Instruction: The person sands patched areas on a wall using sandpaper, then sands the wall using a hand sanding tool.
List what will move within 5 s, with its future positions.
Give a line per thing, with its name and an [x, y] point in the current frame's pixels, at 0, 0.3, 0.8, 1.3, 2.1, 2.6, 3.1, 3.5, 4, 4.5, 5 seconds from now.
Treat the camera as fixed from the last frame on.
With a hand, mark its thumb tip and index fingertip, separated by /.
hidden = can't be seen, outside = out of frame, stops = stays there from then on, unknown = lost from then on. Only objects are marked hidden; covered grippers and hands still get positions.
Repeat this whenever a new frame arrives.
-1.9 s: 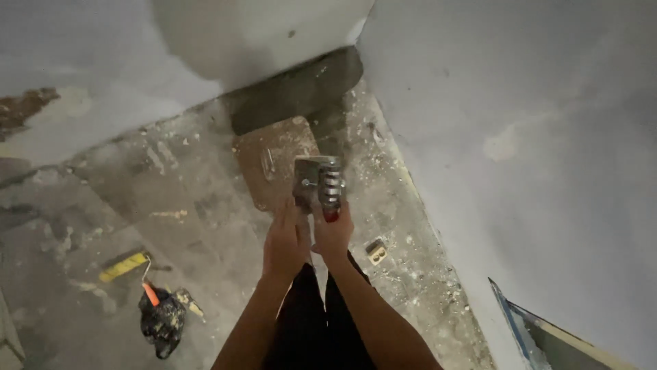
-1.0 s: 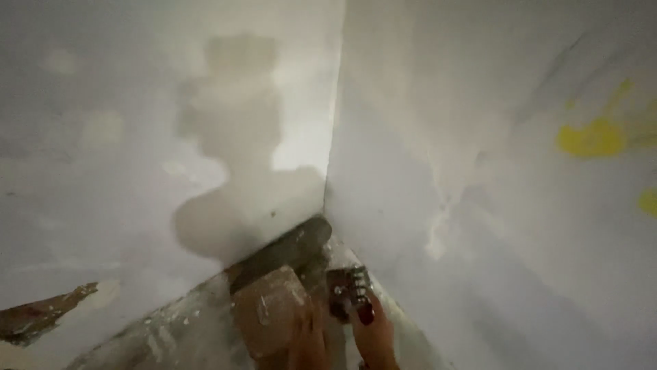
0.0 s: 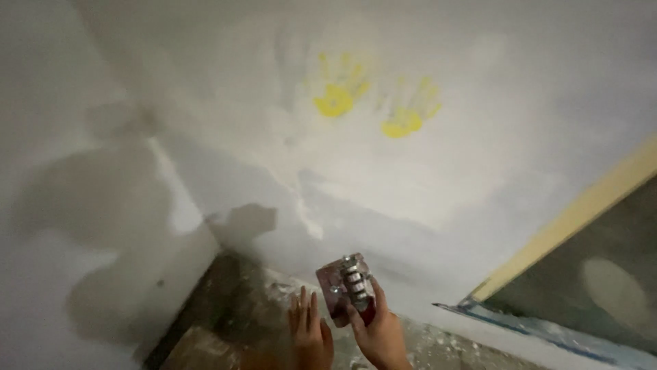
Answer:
hand sander with brown sandpaper and black-red handle: [347, 289] [394, 284] [470, 290] [566, 306] [619, 277] [615, 225] outside outside outside outside outside
left hand: [320, 319]/[312, 294] [365, 310]/[361, 282] [435, 317]/[435, 287] [518, 327]/[515, 295] [556, 299]/[555, 267] [549, 245]/[549, 213] [574, 198]/[577, 161] [614, 147]/[620, 110] [607, 104]/[619, 69] [582, 112]/[584, 94] [573, 115]/[574, 98]
right hand: [352, 312]/[376, 277] [392, 308]/[415, 290] [467, 320]/[492, 300] [565, 335]/[594, 320] [614, 306]/[654, 293] [604, 253]/[648, 242] [644, 197]/outside outside outside outside outside

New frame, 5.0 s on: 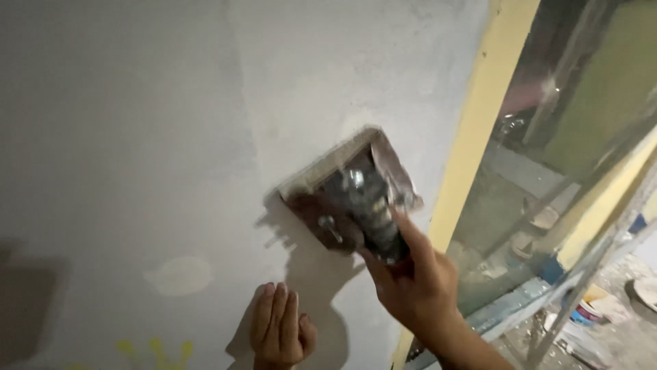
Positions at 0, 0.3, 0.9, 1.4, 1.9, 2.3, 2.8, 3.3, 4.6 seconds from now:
hand sander with brown sandpaper and black-red handle: [353, 195] [360, 200] [347, 158] [343, 193] [342, 210] [340, 221] [332, 192] [328, 181] [363, 209]
left hand: [299, 317]/[290, 292] [295, 315]/[288, 293] [292, 311]/[283, 292] [293, 309]/[284, 291] [294, 308]/[283, 291] [287, 318]/[278, 300] [278, 266]/[257, 227] [247, 237]/[221, 195] [248, 240]/[223, 202]
right hand: [363, 245]/[397, 205] [362, 244]/[402, 209] [358, 229]/[394, 191] [351, 244]/[391, 208] [346, 249]/[379, 208] [344, 264]/[380, 222] [338, 254]/[377, 217] [335, 248]/[374, 213] [355, 248]/[399, 218]

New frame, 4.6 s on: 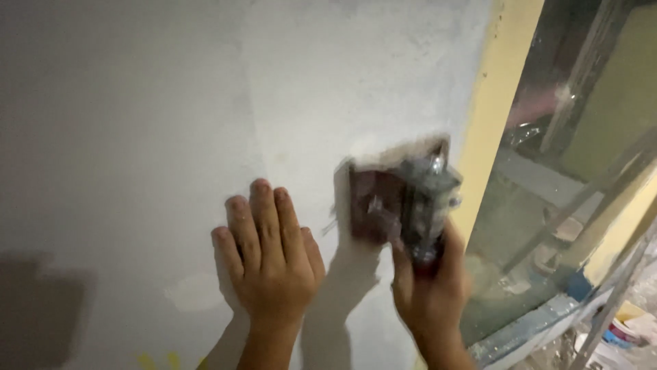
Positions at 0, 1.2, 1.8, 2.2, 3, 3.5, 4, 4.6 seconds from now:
hand sander with brown sandpaper and black-red handle: [406, 198] [394, 182] [402, 165] [407, 171] [400, 180] [413, 144] [400, 190] [391, 219]
left hand: [296, 226]/[275, 188] [297, 217]/[273, 177] [290, 220]/[268, 182] [289, 223]/[269, 185] [283, 235]/[264, 196] [281, 238]/[262, 199] [287, 245]/[264, 205] [286, 246]/[266, 205]
right hand: [397, 236]/[442, 205] [389, 223]/[435, 191] [397, 214]/[441, 183] [400, 217]/[443, 188] [393, 228]/[438, 197] [398, 214]/[445, 184] [392, 237]/[442, 207] [387, 252]/[438, 222]

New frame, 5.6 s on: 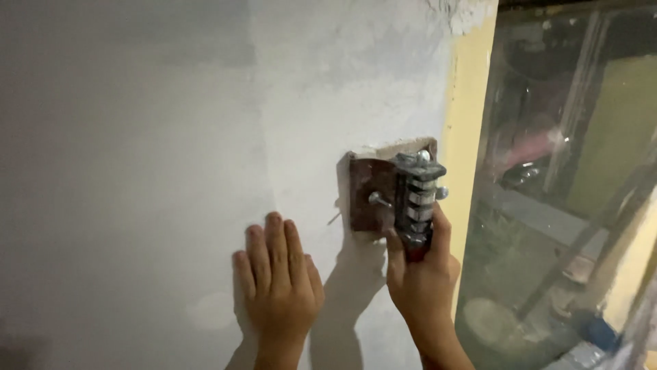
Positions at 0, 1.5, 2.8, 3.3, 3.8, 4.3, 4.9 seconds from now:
hand sander with brown sandpaper and black-red handle: [398, 193] [448, 305] [417, 271] [389, 273] [376, 278] [374, 267] [372, 275]
left hand: [301, 255]/[286, 222] [336, 283]/[328, 246] [355, 326]/[330, 292] [298, 311]/[276, 278] [290, 308]/[271, 277] stops
right hand: [391, 247]/[427, 219] [463, 338]/[459, 306] [436, 312]/[444, 275] [394, 318]/[415, 282] [378, 313]/[409, 280] [375, 307]/[408, 275] [372, 312]/[405, 280]

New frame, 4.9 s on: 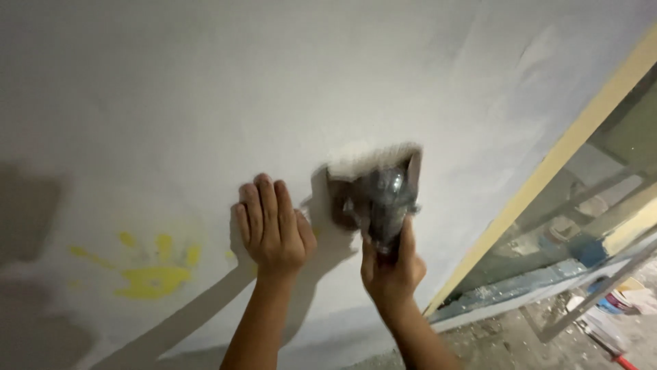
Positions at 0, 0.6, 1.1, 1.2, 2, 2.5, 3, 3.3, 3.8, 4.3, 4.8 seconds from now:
hand sander with brown sandpaper and black-red handle: [378, 194] [379, 177] [386, 159] [383, 191] [388, 185] [381, 169] [387, 145] [375, 178] [384, 154] [387, 157] [381, 188]
left hand: [292, 209]/[276, 180] [291, 207]/[278, 178] [289, 198]/[280, 171] [292, 195]/[281, 169] [300, 190]/[286, 163] [290, 190]/[277, 165] [288, 192]/[277, 166] [291, 196]/[278, 170] [291, 200]/[278, 174] [293, 203]/[279, 177] [297, 205]/[285, 179]
right hand: [370, 227]/[410, 206] [372, 222]/[410, 201] [375, 206]/[417, 186] [373, 215]/[416, 195] [378, 214]/[420, 190] [370, 206]/[412, 185] [373, 196]/[417, 176] [365, 212]/[407, 192] [370, 203]/[416, 181] [373, 205]/[417, 184] [368, 217]/[411, 199]

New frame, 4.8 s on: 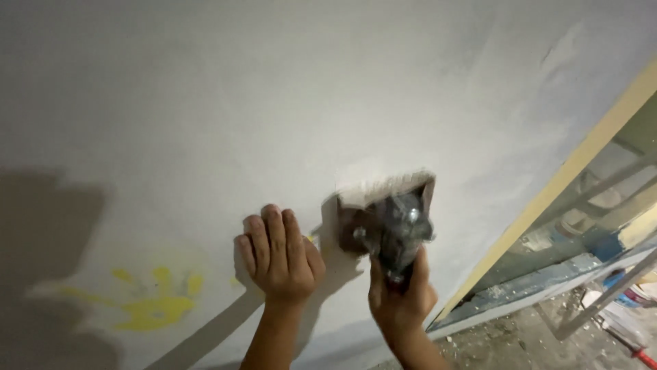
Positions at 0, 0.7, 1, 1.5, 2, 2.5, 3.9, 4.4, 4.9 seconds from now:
hand sander with brown sandpaper and black-red handle: [389, 219] [396, 184] [390, 211] [394, 180] [387, 192] [386, 209] [398, 191] [396, 181] [381, 208]
left hand: [300, 238]/[286, 210] [297, 237]/[284, 210] [297, 233]/[286, 207] [296, 232]/[285, 205] [296, 232]/[285, 203] [293, 223]/[282, 195] [290, 225]/[280, 197] [291, 226]/[281, 199] [291, 227]/[282, 202]
right hand: [375, 250]/[422, 232] [380, 237]/[430, 219] [376, 245]/[424, 229] [378, 233]/[429, 216] [374, 235]/[425, 216] [370, 237]/[419, 219] [385, 236]/[437, 215] [379, 229]/[429, 210] [371, 240]/[418, 219]

